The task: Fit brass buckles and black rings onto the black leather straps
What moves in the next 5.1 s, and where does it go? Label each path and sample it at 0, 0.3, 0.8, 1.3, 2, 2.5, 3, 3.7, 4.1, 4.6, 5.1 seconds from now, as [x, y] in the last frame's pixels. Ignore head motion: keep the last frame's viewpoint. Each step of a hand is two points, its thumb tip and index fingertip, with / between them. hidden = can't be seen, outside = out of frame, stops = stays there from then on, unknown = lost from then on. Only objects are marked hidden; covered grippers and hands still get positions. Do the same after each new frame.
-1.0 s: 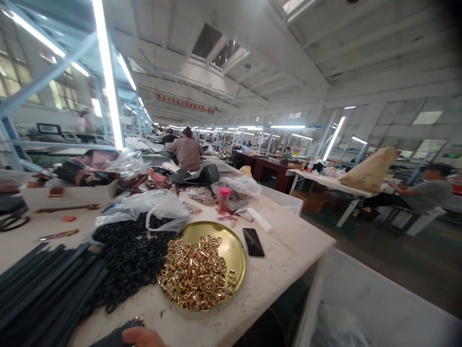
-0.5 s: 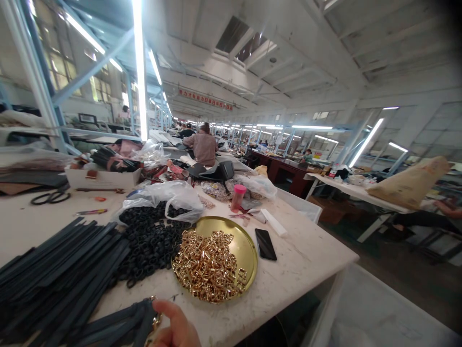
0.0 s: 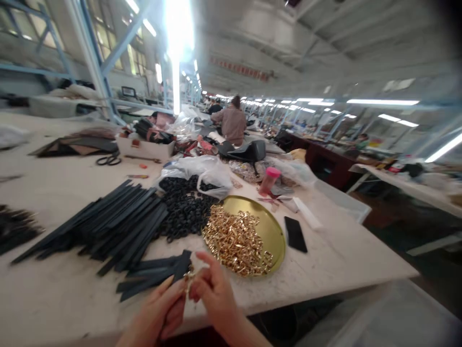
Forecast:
black leather strap: hidden [171, 298] [172, 299] [168, 309] [177, 312] [175, 297] [179, 299] [178, 311] [182, 305] [182, 310] [173, 273]
brass buckle: [190, 280] [188, 287] [187, 296] [185, 305] [189, 315] [190, 278] [193, 286] [183, 304] [179, 310] [179, 310] [180, 278]
right hand: [194, 288]/[194, 268] [190, 293]/[192, 301] [188, 303]/[186, 320] [183, 318]/[188, 340] [187, 323]/[193, 306] [196, 278]/[196, 276] [194, 283]/[192, 275] [183, 303]/[184, 300] [189, 293]/[185, 307] [183, 308]/[188, 309] [196, 235]/[195, 234]

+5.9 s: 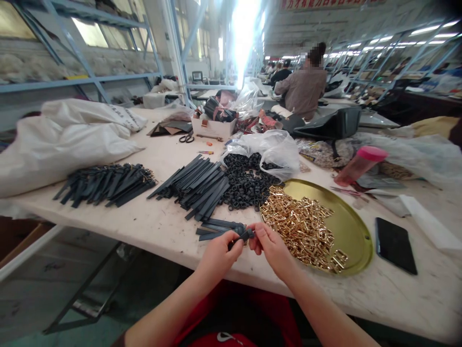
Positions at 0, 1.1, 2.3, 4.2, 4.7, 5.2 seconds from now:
black leather strap: [237, 237] [234, 246] [240, 275] hidden hidden hidden
brass buckle: [245, 242] [239, 250] hidden hidden hidden hidden
black keeper ring: [250, 233] [242, 247] [245, 276] hidden hidden hidden
black leather strap: hidden hidden hidden [194, 179] [193, 175] [211, 225]
left hand: [242, 242]/[241, 251] [237, 248]/[234, 245] [243, 283]/[244, 269] [193, 180]/[189, 180] [189, 172]/[185, 172] [219, 216]/[219, 216]
right hand: [254, 225]/[248, 231] [242, 243]/[237, 250] [248, 273]/[245, 274] unknown

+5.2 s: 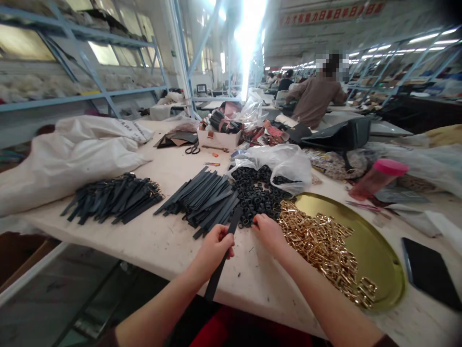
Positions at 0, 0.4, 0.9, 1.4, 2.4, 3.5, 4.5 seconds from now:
black leather strap: [224, 251] [231, 276] [249, 266] [255, 283] [261, 261] [259, 248] [263, 278]
black keeper ring: [254, 222] [254, 242] [264, 253] [268, 277] hidden hidden hidden
brass buckle: hidden hidden hidden hidden [301, 230] [277, 252] [270, 271]
left hand: [233, 240]/[232, 240] [243, 259]/[247, 256] [249, 270]/[250, 281] [250, 288]/[248, 303] [261, 266]/[263, 272] [267, 254]/[265, 260] [266, 284]/[265, 288]
right hand: [255, 225]/[254, 225] [257, 239]/[257, 244] [269, 250]/[268, 251] [269, 278]/[266, 270] [302, 230]/[298, 232] [274, 262]/[269, 245] [272, 273]/[270, 269]

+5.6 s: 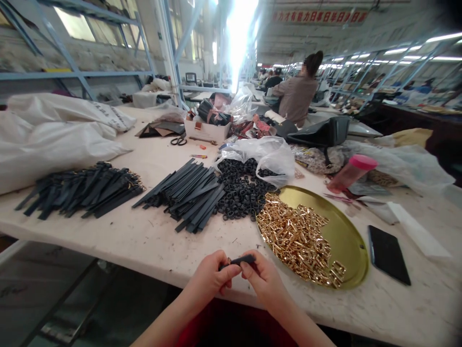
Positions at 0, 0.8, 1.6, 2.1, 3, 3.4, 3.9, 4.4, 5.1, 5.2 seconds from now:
black leather strap: [235, 262] [223, 244] [232, 270] [234, 265] [234, 282] [237, 283] [242, 284] [242, 301] [243, 292] [242, 290]
brass buckle: hidden hidden hidden hidden [239, 270] [251, 264] [253, 281] [257, 290] [259, 291] [257, 287]
black keeper ring: hidden [249, 217] [244, 252] [245, 259] [245, 278] [243, 276] [243, 286] [242, 297] [245, 289] [246, 288]
left hand: [241, 267]/[229, 272] [228, 246]/[228, 252] [231, 261]/[231, 270] [235, 265]/[234, 273] [237, 275]/[231, 271] [244, 281]/[240, 279] [247, 296]/[245, 280] [242, 304]/[241, 297] [244, 292]/[241, 315] [242, 287]/[238, 305]
right hand: [241, 264]/[241, 269] [250, 219]/[249, 223] [248, 250]/[246, 254] [248, 251]/[240, 254] [249, 269]/[243, 276] [248, 266]/[251, 276] [245, 284]/[243, 285] [246, 288]/[244, 291] [249, 284]/[242, 282] [251, 275]/[243, 273]

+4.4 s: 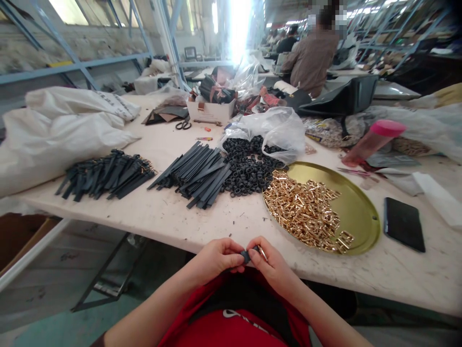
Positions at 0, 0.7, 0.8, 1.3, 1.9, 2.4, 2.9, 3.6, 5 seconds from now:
black leather strap: [244, 255] [245, 250] [244, 248] [232, 224] [218, 224] stops
brass buckle: [261, 252] [262, 253] [261, 250] [255, 239] [249, 229] stops
black keeper ring: [246, 256] [250, 251] [250, 250] [243, 227] hidden hidden hidden hidden hidden
black leather strap: hidden hidden hidden hidden [247, 215] [225, 239] [237, 214] [240, 228] [239, 221]
black keeper ring: hidden hidden hidden hidden hidden [257, 187] [249, 202] [248, 222] hidden
left hand: [246, 261]/[246, 257] [248, 253]/[246, 271] [246, 249]/[243, 264] [230, 208]/[226, 209] [222, 218]/[222, 227] [235, 220]/[240, 219] [239, 214]/[241, 220] [239, 232]/[237, 243] [249, 220]/[247, 226]
right hand: [250, 250]/[248, 253] [253, 247]/[247, 246] [255, 240]/[248, 239] [251, 223]/[247, 224] [270, 208]/[267, 203] [260, 189]/[260, 190] [251, 201]/[249, 203] [253, 222]/[246, 217] [254, 221]/[254, 225]

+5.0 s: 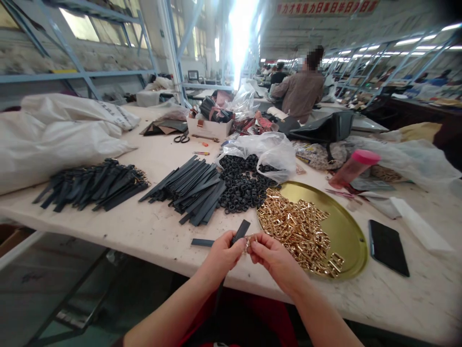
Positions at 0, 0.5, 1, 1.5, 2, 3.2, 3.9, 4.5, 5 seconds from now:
black leather strap: [235, 241] [235, 256] [240, 254] [240, 262] [229, 245] [236, 248] [235, 250] [233, 255] [234, 272]
brass buckle: [248, 245] [246, 251] [243, 252] [237, 262] hidden hidden hidden [237, 251] [250, 265]
black keeper ring: hidden hidden hidden hidden hidden [247, 239] [242, 245] [241, 259] [241, 276]
left hand: [245, 240]/[243, 246] [240, 259]/[243, 267] [242, 259]/[243, 266] [242, 265]/[238, 274] [232, 247]/[232, 244] [239, 249]/[238, 258] [240, 248]/[242, 257] [239, 255]/[236, 247] [245, 273]/[240, 273]
right hand: [250, 241]/[250, 246] [250, 249]/[246, 244] [247, 250]/[244, 257] [245, 264]/[246, 265] [245, 225]/[241, 227] [245, 242]/[245, 236] [246, 240]/[240, 243] [243, 251]/[236, 254] [246, 268]/[250, 274]

